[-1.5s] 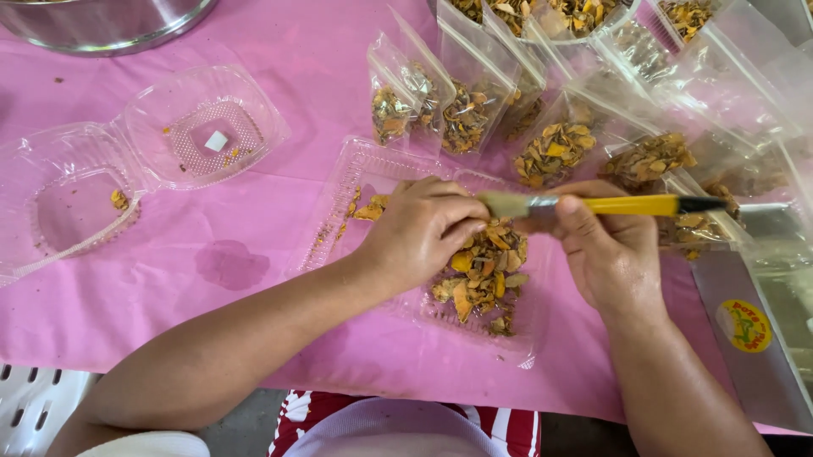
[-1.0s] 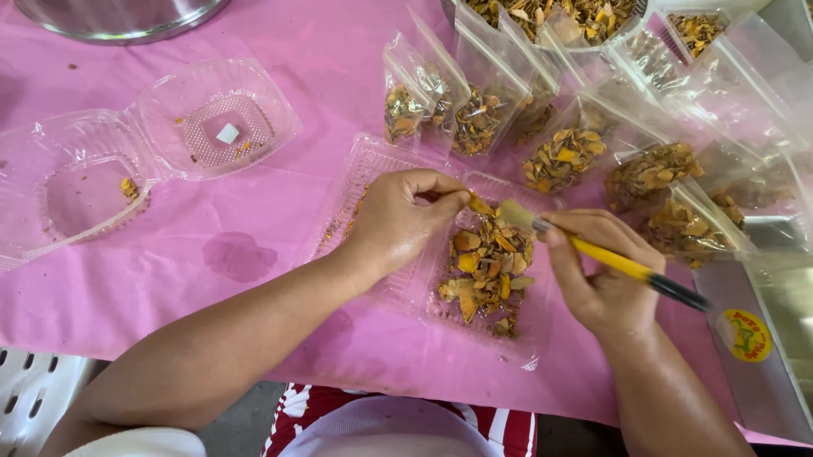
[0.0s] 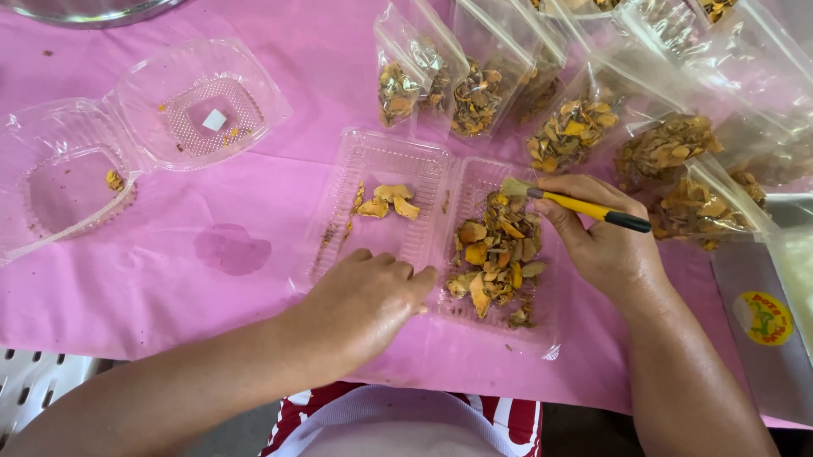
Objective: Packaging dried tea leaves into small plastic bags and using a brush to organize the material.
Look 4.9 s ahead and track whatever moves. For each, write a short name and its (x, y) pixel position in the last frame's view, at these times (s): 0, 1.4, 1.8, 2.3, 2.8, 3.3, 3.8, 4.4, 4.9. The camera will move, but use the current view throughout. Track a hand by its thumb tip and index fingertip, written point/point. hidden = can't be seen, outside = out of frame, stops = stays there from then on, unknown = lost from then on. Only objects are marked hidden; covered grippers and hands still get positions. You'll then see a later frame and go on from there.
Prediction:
yellow-handled paintbrush: (575, 204) (598, 206) (614, 207) (624, 237) (662, 231) (612, 228) (659, 204) (660, 207) (628, 285)
small orange dried slice: hidden hidden hidden (490, 187) (489, 199) (507, 221) hidden hidden hidden
left hand: (384, 307)/(416, 295) (454, 261)/(461, 266) (469, 245)/(458, 259) (483, 206)/(510, 199) (482, 208)/(495, 189) (493, 222)/(508, 206) (430, 237)/(428, 232) (464, 268)/(463, 266) (487, 226)/(472, 223)
right hand: (535, 207)/(533, 185) (550, 201)/(549, 186) (557, 202)/(557, 184) (560, 231)/(552, 210) (600, 219)/(594, 216) (557, 245)/(539, 234) (591, 197)/(584, 187) (593, 196)/(583, 188) (569, 244)/(566, 238)

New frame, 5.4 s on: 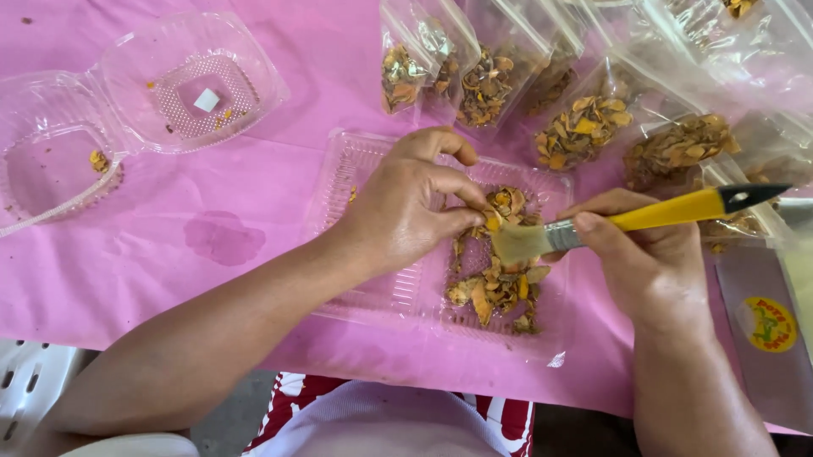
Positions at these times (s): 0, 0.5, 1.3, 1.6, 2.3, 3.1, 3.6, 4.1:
yellow-handled paintbrush: (642, 218) (671, 213) (682, 210) (629, 241) (658, 249) (688, 242) (700, 230) (595, 268)
bright yellow dried slice: (493, 222) (442, 206) (373, 183) stops
left hand: (483, 226)/(485, 212) (399, 220)/(397, 220) (485, 249)/(481, 259) (478, 218)/(494, 219) (317, 197)/(354, 212) (511, 203)/(525, 211) (496, 178)/(514, 174) (483, 215)/(490, 215)
right hand: (579, 221)/(574, 217) (601, 198)/(595, 195) (609, 192)/(600, 192) (565, 236)/(556, 229) (589, 214)/(594, 197) (629, 198)/(633, 186) (634, 195)/(635, 184) (539, 251)/(540, 227)

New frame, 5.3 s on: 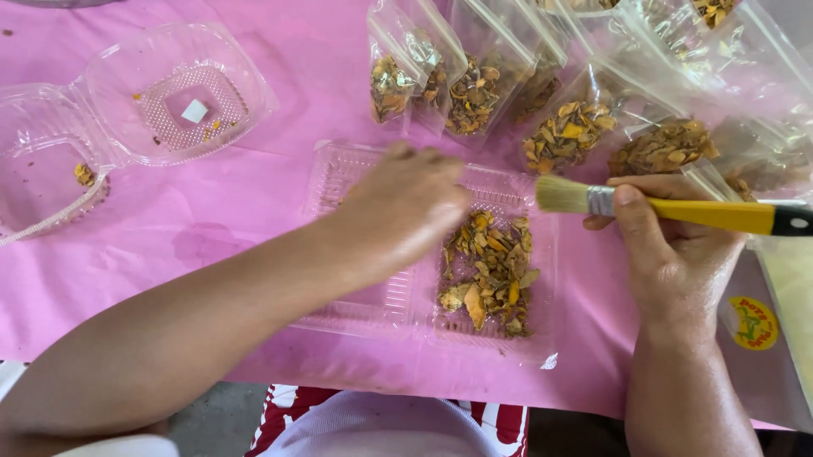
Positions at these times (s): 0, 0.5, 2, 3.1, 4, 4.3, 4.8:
yellow-handled paintbrush: (686, 211) (703, 214) (661, 207) (672, 206) (605, 257) (654, 240) (648, 217)
rounded tan dried slice: hidden hidden hidden hidden (499, 193) (505, 212) (502, 222)
left hand: (452, 220)/(440, 232) (514, 199)/(523, 218) (442, 203)/(461, 201) (448, 286)/(464, 303) (504, 198)/(503, 200) (496, 199)/(508, 190) (502, 204)/(516, 198)
right hand: (619, 185)/(617, 183) (640, 180)/(633, 182) (603, 204)/(593, 202) (610, 196)/(600, 197) (564, 230)/(560, 228) (581, 225)/(575, 230) (586, 229)/(570, 224)

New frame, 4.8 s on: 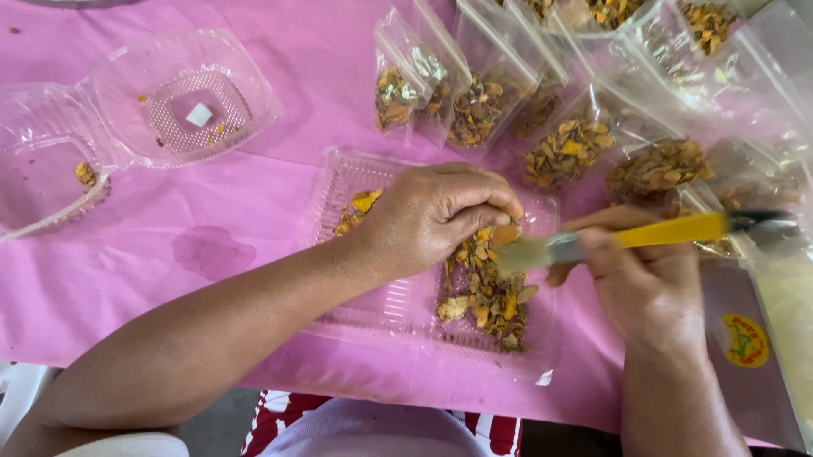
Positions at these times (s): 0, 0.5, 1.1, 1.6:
yellow-handled paintbrush: (648, 235) (677, 230) (694, 232) (691, 232)
rounded tan dried slice: (506, 235) (441, 217) (386, 203) (386, 203)
left hand: (507, 217)/(521, 212) (389, 223)/(402, 221) (498, 280)/(508, 294) (499, 269)/(483, 276)
right hand: (588, 244)/(573, 238) (615, 215)/(606, 210) (632, 209)/(623, 208) (632, 204)/(622, 202)

